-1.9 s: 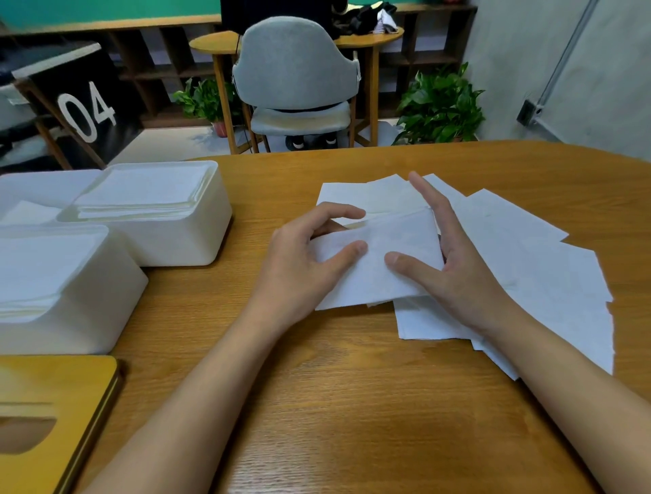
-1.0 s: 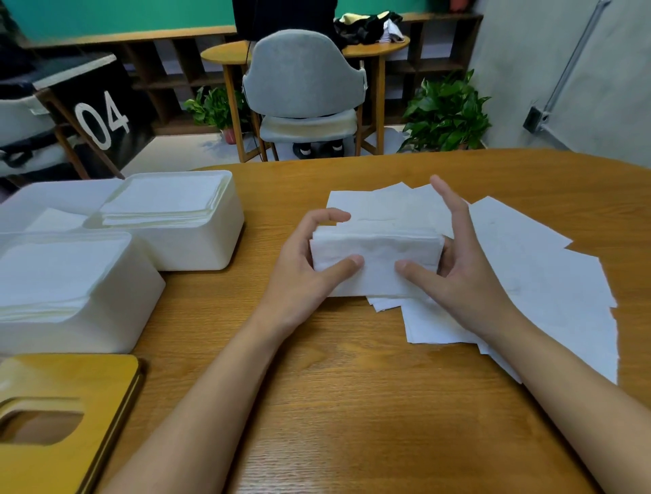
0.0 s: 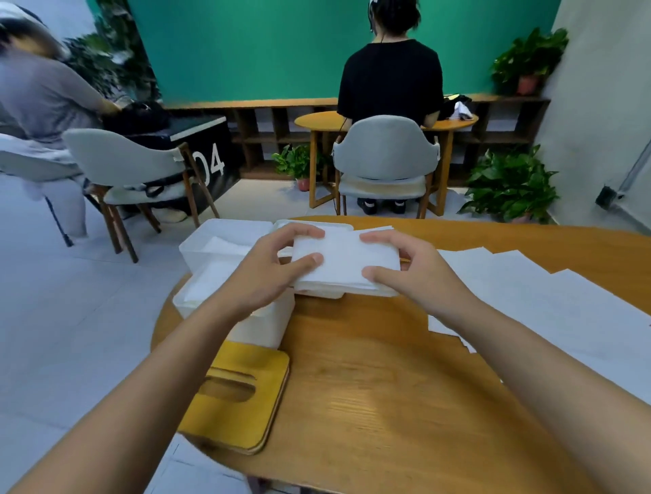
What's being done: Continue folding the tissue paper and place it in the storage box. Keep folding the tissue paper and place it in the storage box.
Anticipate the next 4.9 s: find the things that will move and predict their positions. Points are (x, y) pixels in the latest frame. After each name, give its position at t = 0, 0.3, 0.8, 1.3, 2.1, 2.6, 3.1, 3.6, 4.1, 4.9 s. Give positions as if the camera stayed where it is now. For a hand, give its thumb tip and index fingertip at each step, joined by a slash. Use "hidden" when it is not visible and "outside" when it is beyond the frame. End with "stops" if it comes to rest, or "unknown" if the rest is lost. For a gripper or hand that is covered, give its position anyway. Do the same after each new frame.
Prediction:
stack of folded white tissues: (345, 260) (264, 233) (222, 229) (228, 244) stops
pile of loose white tissues: (539, 311) (539, 311) (539, 311) (539, 311) (539, 311) (539, 311) (590, 321) (540, 318) (513, 331) (513, 331)
bundle of white tissues: hidden hidden hidden hidden hidden hidden hidden (464, 308) (466, 311) (473, 291)
left hand: (319, 250)/(325, 233) (241, 224)/(243, 209) (200, 224)/(208, 214) (211, 244)/(218, 234) (248, 218)/(243, 179) (399, 238)/(390, 192) (468, 309)/(461, 266) (470, 327)/(453, 287) (454, 323)/(461, 300) (453, 295)/(454, 278)
right hand: (364, 267)/(361, 234) (287, 245)/(292, 216) (238, 235)/(244, 212) (243, 252)/(253, 240) (252, 237)/(263, 190) (397, 262)/(406, 213) (479, 314)/(484, 273) (469, 325)/(465, 288) (485, 323)/(470, 271) (481, 295)/(484, 277)

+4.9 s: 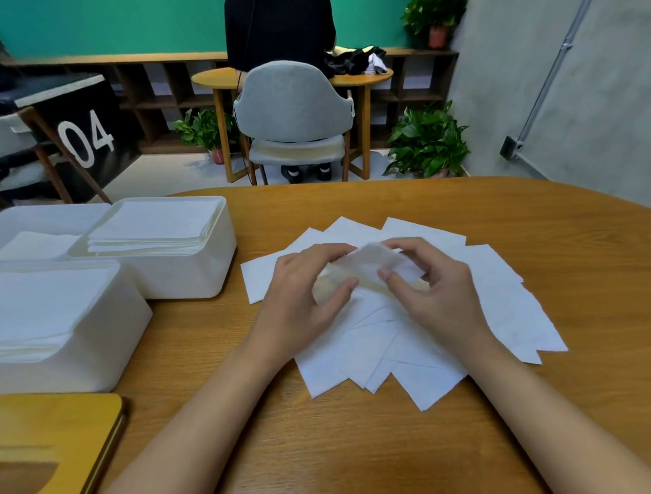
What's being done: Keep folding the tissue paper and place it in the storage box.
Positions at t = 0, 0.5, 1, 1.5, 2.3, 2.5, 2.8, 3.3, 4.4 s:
bundle of white tissues: (372, 267) (362, 287) (395, 257) (394, 257) (366, 273) (366, 277) (368, 279) (382, 263) (395, 259)
white tissue sheet: hidden hidden (358, 302) (361, 295) (359, 277) (364, 278) (368, 279) hidden hidden
white tissue sheet: hidden hidden hidden hidden hidden hidden hidden (355, 317) (356, 282)
left hand: (350, 275)/(350, 253) (345, 267)/(332, 234) (363, 316)/(359, 301) (339, 287)/(351, 287) (323, 250)/(330, 242) (335, 261)/(329, 234) (343, 264)/(329, 233) (358, 285)/(336, 245) (347, 266)/(350, 255)
right hand: (383, 270)/(383, 247) (383, 281)/(371, 268) (420, 263)/(400, 238) (420, 264)/(399, 237) (382, 270)/(379, 253) (381, 268)/(379, 248) (383, 268)/(395, 223) (404, 265)/(388, 247) (374, 281)/(371, 266)

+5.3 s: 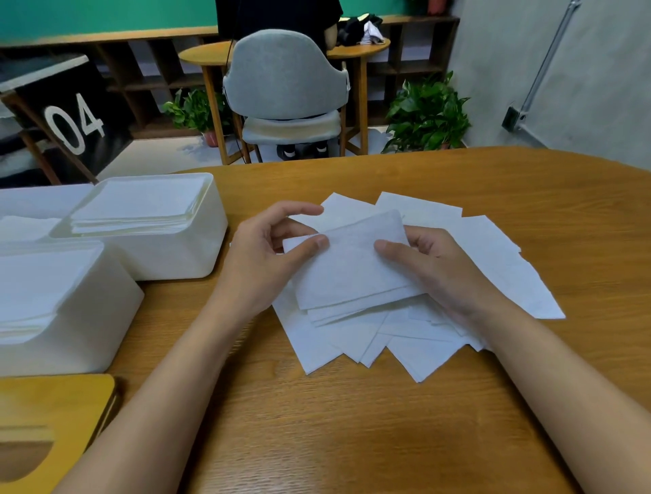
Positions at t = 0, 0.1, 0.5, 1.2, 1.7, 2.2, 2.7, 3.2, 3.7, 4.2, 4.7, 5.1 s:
bundle of white tissues: (356, 270) (355, 270) (358, 271) (380, 238) (380, 238) (392, 221) (387, 232) (359, 260) (365, 255) (365, 257) (377, 248) (390, 225)
white tissue sheet: hidden hidden hidden (350, 317) (352, 316) (353, 289) (360, 263) (357, 269) (365, 255) hidden hidden hidden
white tissue sheet: hidden hidden hidden hidden hidden hidden hidden hidden hidden hidden (307, 283) (306, 250)
left hand: (325, 240)/(321, 212) (330, 244)/(326, 216) (334, 245)/(329, 224) (344, 270)/(340, 247) (362, 297)/(366, 290) (355, 251)/(353, 240) (341, 245)/(333, 221) (341, 243)/(337, 232) (336, 241)/(335, 216) (313, 223)/(323, 218) (308, 257)/(302, 232) (291, 240)/(297, 240)
right hand: (382, 238)/(367, 249) (377, 242)/(363, 238) (372, 250)/(369, 201) (403, 241)/(385, 219) (403, 243)/(382, 223) (372, 243)/(367, 243) (389, 236)/(380, 226) (365, 254)/(367, 198) (380, 237)/(391, 180) (379, 252)/(369, 235) (396, 244)/(383, 231) (406, 233)/(393, 209)

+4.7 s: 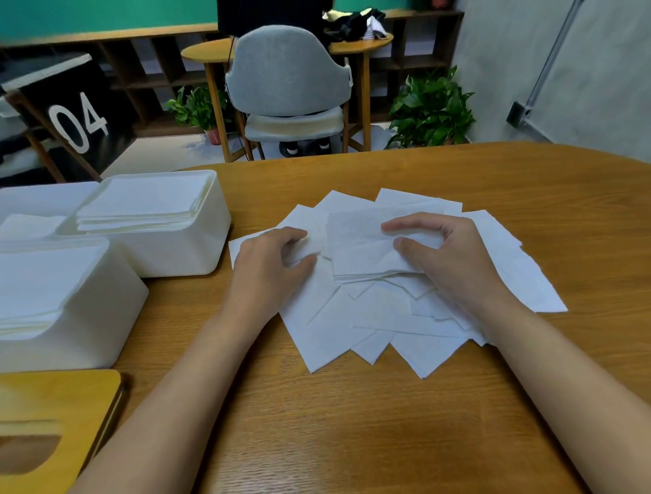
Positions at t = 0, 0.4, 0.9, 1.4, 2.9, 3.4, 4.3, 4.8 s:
bundle of white tissues: (380, 244) (394, 221) (387, 207) (401, 240) (377, 232) (388, 224) (409, 225) (365, 262)
white tissue sheet: (310, 280) (310, 246) (335, 270) (348, 270) hidden hidden hidden hidden
white tissue sheet: hidden hidden hidden hidden hidden (366, 275) (368, 260) (360, 266)
left hand: (312, 254)/(305, 229) (295, 237)/(301, 236) (326, 252)/(340, 257) (339, 242)/(341, 211) (340, 253)/(328, 202) (371, 284)/(364, 265) (334, 233)/(339, 233) (345, 244)/(343, 228)
right hand: (400, 241)/(387, 227) (410, 229)/(397, 206) (392, 232)/(388, 197) (374, 246)/(369, 235) (402, 233)/(386, 214) (411, 233)/(394, 204) (408, 207)/(388, 240) (368, 252)/(363, 201)

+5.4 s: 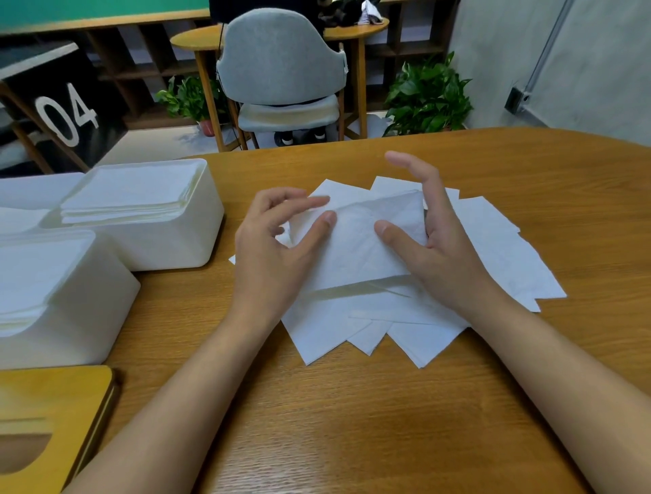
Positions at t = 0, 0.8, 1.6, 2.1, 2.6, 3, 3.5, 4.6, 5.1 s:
pile of loose white tissues: (395, 295) (395, 295) (395, 295) (395, 295) (395, 295) (395, 295) (395, 295) (370, 299) (370, 298)
bundle of white tissues: (361, 242) (390, 212) (383, 233) (359, 253) (362, 229) (398, 205) (394, 207) (372, 211) (375, 202)
white tissue sheet: hidden (391, 272) (357, 244) (359, 253) hidden hidden hidden hidden hidden
left hand: (329, 214)/(325, 197) (378, 282)/(382, 263) (334, 227)/(327, 194) (344, 235)/(332, 198) (323, 219)/(304, 179) (363, 277)/(356, 250) (351, 260)/(359, 248) (341, 259)/(357, 248) (310, 237)/(349, 226)
right hand: (379, 222)/(386, 162) (409, 215)/(388, 194) (381, 226)/(374, 202) (370, 240)/(374, 172) (386, 231)/(365, 226) (419, 210)/(399, 190) (415, 212)/(394, 193) (377, 257)/(368, 197) (389, 242)/(373, 190)

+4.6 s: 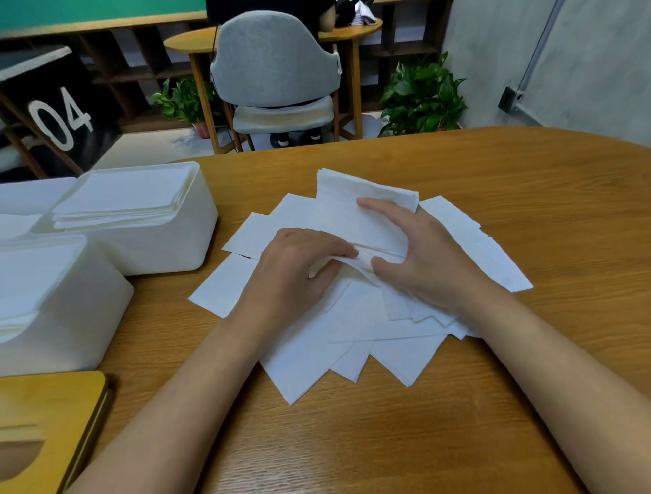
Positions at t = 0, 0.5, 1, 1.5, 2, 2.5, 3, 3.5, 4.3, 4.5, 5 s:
bundle of white tissues: (364, 212) (368, 203) (371, 208) (355, 225) (354, 229) (359, 220) (376, 217) (373, 215) (359, 226) (348, 234) (347, 236)
white tissue sheet: (346, 265) (345, 256) (335, 226) (352, 223) (353, 227) hidden hidden hidden hidden hidden hidden
white tissue sheet: hidden hidden hidden hidden hidden hidden (344, 274) (350, 268) (347, 235) stops
left hand: (335, 260)/(350, 249) (302, 239)/(342, 227) (277, 202)/(299, 190) (318, 216)/(303, 191) (320, 216)/(302, 189) (324, 215)/(296, 173) (362, 292)/(357, 259) (346, 255)/(352, 252) (309, 207)/(313, 196) (315, 211)/(309, 192) (313, 209)/(306, 195)
right hand: (371, 257)/(360, 198) (382, 242)/(365, 191) (366, 228)/(361, 209) (364, 223)/(381, 155) (368, 223)/(389, 150) (373, 216)/(394, 144) (392, 224)/(374, 204) (389, 226)/(370, 206) (376, 206)/(372, 239) (369, 230)/(359, 195) (365, 225)/(380, 153)

